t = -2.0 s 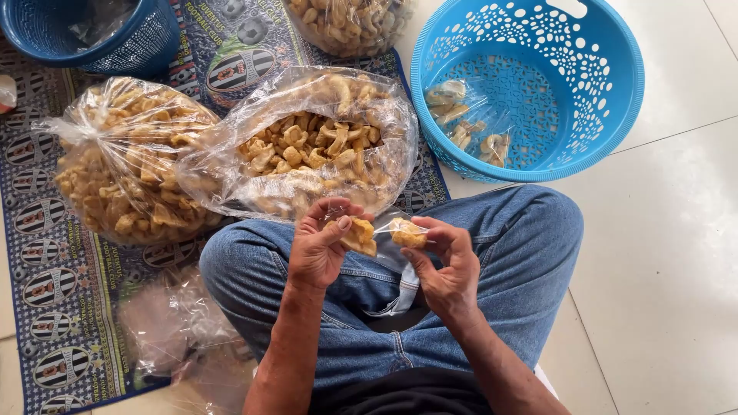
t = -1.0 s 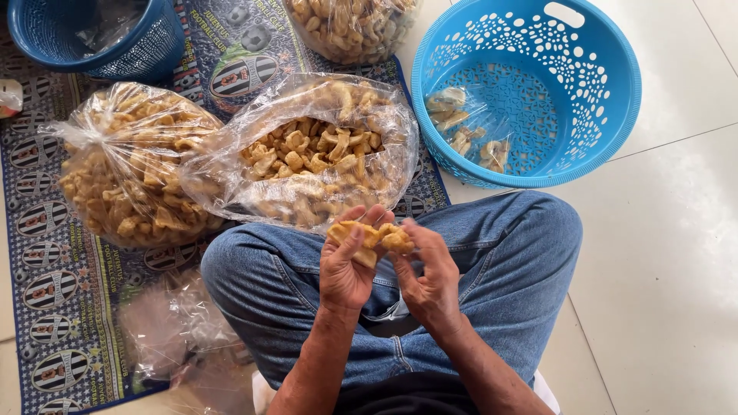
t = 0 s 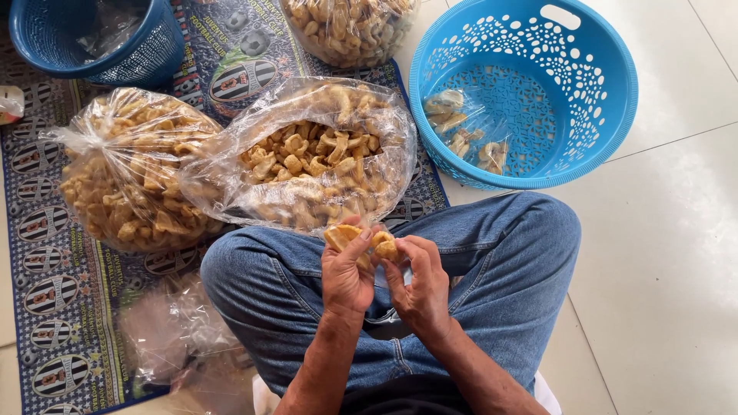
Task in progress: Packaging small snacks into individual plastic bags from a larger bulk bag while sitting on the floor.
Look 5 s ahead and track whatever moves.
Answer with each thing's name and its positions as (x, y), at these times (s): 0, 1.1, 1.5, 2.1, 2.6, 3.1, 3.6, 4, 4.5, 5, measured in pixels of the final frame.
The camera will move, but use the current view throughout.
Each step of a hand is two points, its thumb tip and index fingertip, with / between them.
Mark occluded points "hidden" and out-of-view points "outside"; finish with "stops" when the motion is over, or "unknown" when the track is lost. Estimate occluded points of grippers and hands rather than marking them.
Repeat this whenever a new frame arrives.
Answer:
small clear bag of snacks: (363, 243) (368, 246) (366, 240) (366, 248) (369, 250) (372, 250) (376, 248) (374, 245) (379, 244) (380, 245)
left hand: (367, 237)/(354, 222) (355, 231)/(341, 232) (374, 243)/(350, 213) (367, 243)/(356, 231) (365, 244)/(358, 219) (366, 248)/(359, 232) (375, 245)/(373, 231) (373, 248)/(373, 231) (362, 244)/(370, 228) (371, 244)/(372, 224)
right hand: (380, 260)/(397, 239) (397, 253)/(404, 235) (385, 257)/(403, 238) (384, 258)/(399, 251) (386, 267)/(405, 259) (395, 259)/(404, 252) (403, 256)/(411, 250) (400, 259)/(405, 243) (411, 251)/(416, 252) (412, 253)/(411, 251)

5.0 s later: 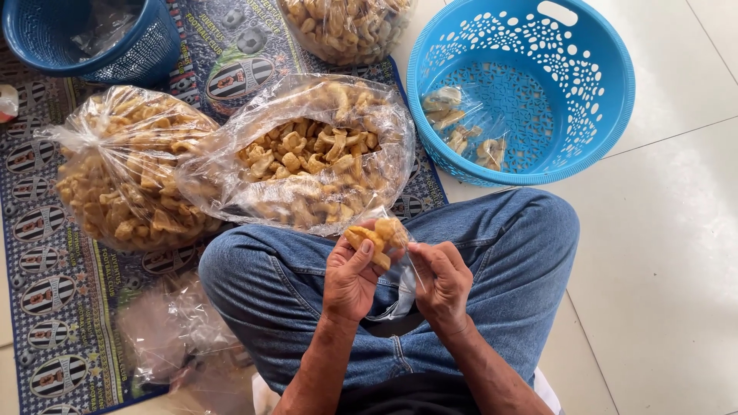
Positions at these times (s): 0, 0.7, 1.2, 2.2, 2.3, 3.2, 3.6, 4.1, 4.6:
small clear bag of snacks: (378, 242) (381, 243) (386, 271) (385, 251) (384, 249) (398, 227) (400, 230) stops
left hand: (369, 241)/(371, 222) (371, 246)/(374, 226) (384, 269)/(384, 264) (388, 268)/(380, 233) (386, 265)/(378, 231) (345, 185)/(347, 171) (301, 153)/(305, 148) (299, 146)/(297, 146) (298, 170)/(300, 164)
right hand: (410, 250)/(409, 248) (412, 249)/(399, 240) (404, 241)/(394, 238) (400, 240)/(381, 230) (401, 239)/(378, 228) (410, 229)/(416, 227) (416, 231)/(419, 230) stops

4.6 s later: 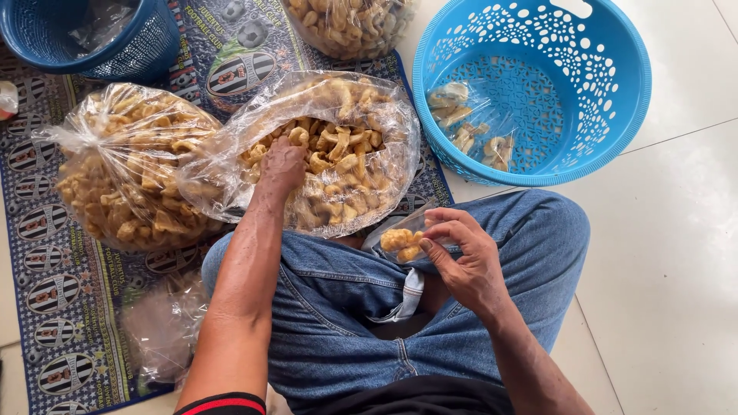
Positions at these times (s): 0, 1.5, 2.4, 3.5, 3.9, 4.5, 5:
small clear bag of snacks: (405, 241) (393, 241) (377, 245) (384, 235) (378, 245) (367, 266) (374, 263)
curved golden snack piece: hidden (381, 273) (370, 257) hidden hidden hidden (381, 229)
left hand: (299, 167)/(301, 161) (369, 270)/(386, 248) (369, 266)/(379, 234) (354, 248)/(369, 260) (357, 239)/(372, 254) (371, 236)/(386, 246) (378, 233)/(379, 196)
right hand: (420, 239)/(423, 239) (387, 253)/(376, 255) (387, 262)/(383, 252) (399, 244)/(401, 216) (385, 249)/(389, 232) (370, 268)/(370, 220) (380, 247)/(379, 215)

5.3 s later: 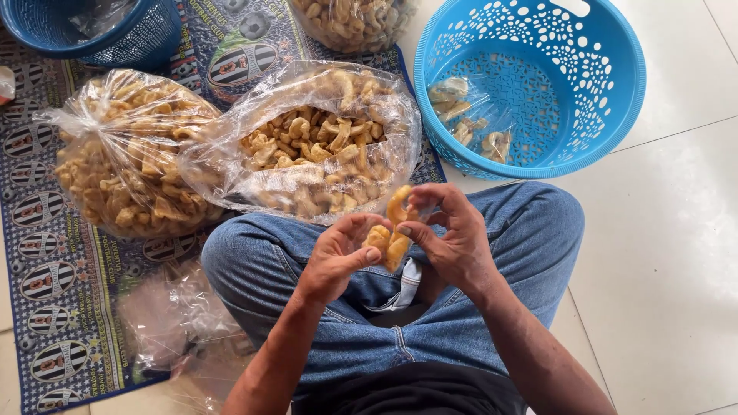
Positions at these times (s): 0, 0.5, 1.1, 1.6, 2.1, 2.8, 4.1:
small clear bag of snacks: (390, 236) (387, 231) (378, 251) (385, 250) (396, 248) (506, 69) (451, 74)
curved golden snack piece: (397, 204) (395, 209) (381, 227) (385, 242) (398, 242) (522, 61) hidden
left hand: (381, 253)/(380, 218) (374, 244)/(371, 211) (380, 239)/(378, 212) (391, 260)/(386, 225) (397, 250)/(395, 233) (249, 240)/(231, 226) (258, 238)/(246, 228)
right hand: (400, 226)/(413, 188) (396, 236)/(397, 212) (393, 243)/(399, 240) (395, 246)/(393, 211) (403, 247)/(398, 235) (537, 73)/(535, 69) (473, 71)/(473, 83)

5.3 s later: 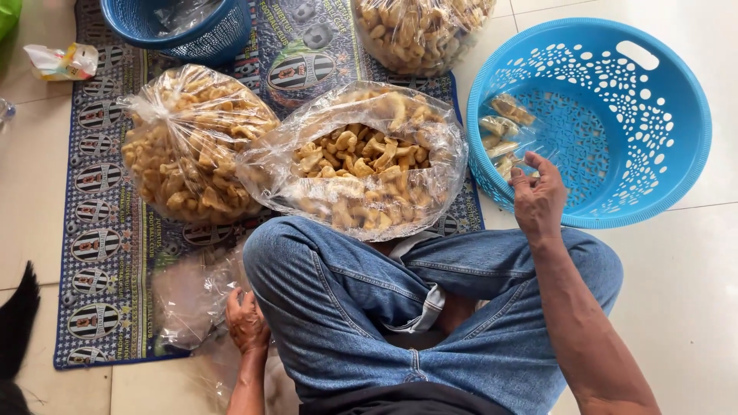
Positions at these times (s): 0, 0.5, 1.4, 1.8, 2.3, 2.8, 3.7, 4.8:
small empty clear plastic bag: hidden hidden hidden hidden hidden (247, 312) (279, 255) (381, 268)
left hand: (258, 295)/(256, 294) (249, 286)/(227, 271) (275, 282)/(262, 282) (273, 284)/(262, 293) (274, 299)/(278, 280) (245, 298)/(244, 301) (239, 256)/(239, 260) (349, 256)/(342, 242)
right hand: (515, 172)/(527, 155) (523, 172)/(534, 155) (520, 168)/(530, 157) (519, 168)/(529, 158) (519, 174)/(529, 159) (518, 173)/(529, 160) (456, 209)/(458, 187) (408, 264)/(415, 258)

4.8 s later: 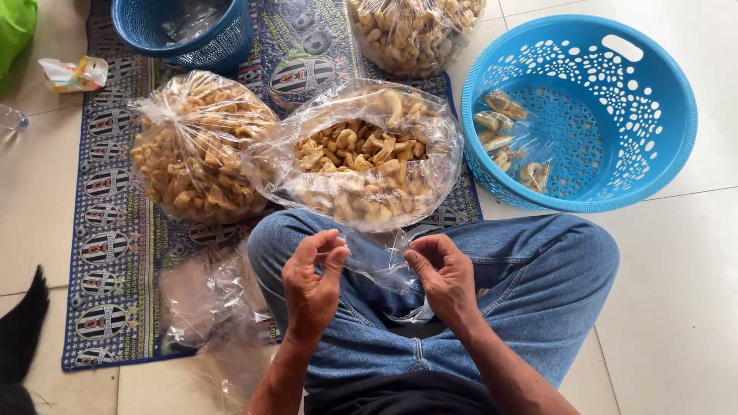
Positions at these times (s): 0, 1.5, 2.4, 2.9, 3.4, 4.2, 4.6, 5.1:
small empty clear plastic bag: (377, 258) (389, 323) (391, 288) (391, 282) (395, 279) (422, 263) stops
left hand: (345, 246)/(339, 233) (376, 289)/(375, 278) (387, 306)/(364, 260) (366, 283)/(378, 273) (364, 257)/(365, 260) (351, 148)/(359, 152) (355, 154)/(365, 151) (378, 153)/(384, 144)
right hand: (404, 255)/(410, 249) (393, 296)/(384, 275) (414, 288)/(412, 288) (422, 282)/(411, 279) (428, 280)/(417, 280) (450, 265)/(443, 259) stops

